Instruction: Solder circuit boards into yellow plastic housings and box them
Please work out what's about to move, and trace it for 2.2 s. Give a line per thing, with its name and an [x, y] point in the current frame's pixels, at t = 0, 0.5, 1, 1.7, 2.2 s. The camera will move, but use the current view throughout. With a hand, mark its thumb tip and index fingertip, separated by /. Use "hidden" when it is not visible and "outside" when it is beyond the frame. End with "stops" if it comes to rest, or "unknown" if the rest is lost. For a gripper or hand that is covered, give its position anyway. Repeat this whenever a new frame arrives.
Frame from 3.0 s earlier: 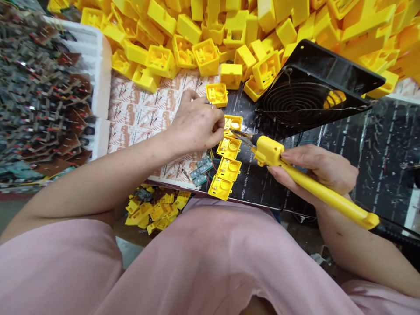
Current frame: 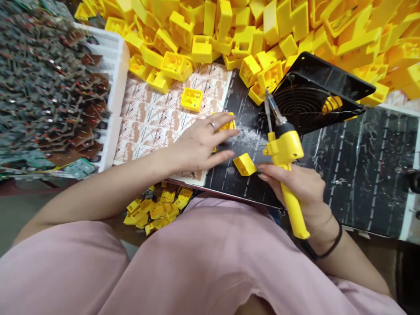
yellow soldering gun: [286, 166] [276, 156] [270, 155] [259, 144] [283, 141]
yellow plastic housing: hidden [232, 153] [224, 166] [231, 179] [231, 179]
yellow plastic housing: [245, 164] [249, 166] [251, 164] [236, 157] [234, 160]
yellow plastic housing: [224, 123] [225, 123] [225, 123] [225, 123] [238, 122]
left hand: [231, 154]/[237, 132] [229, 156]/[245, 135] [219, 166]/[234, 151] [219, 123]/[220, 115] [230, 118]/[229, 117]
right hand: [258, 176]/[256, 170] [254, 171]/[254, 162] [251, 172]/[250, 163] [238, 165]/[237, 151] [257, 159]/[255, 152]

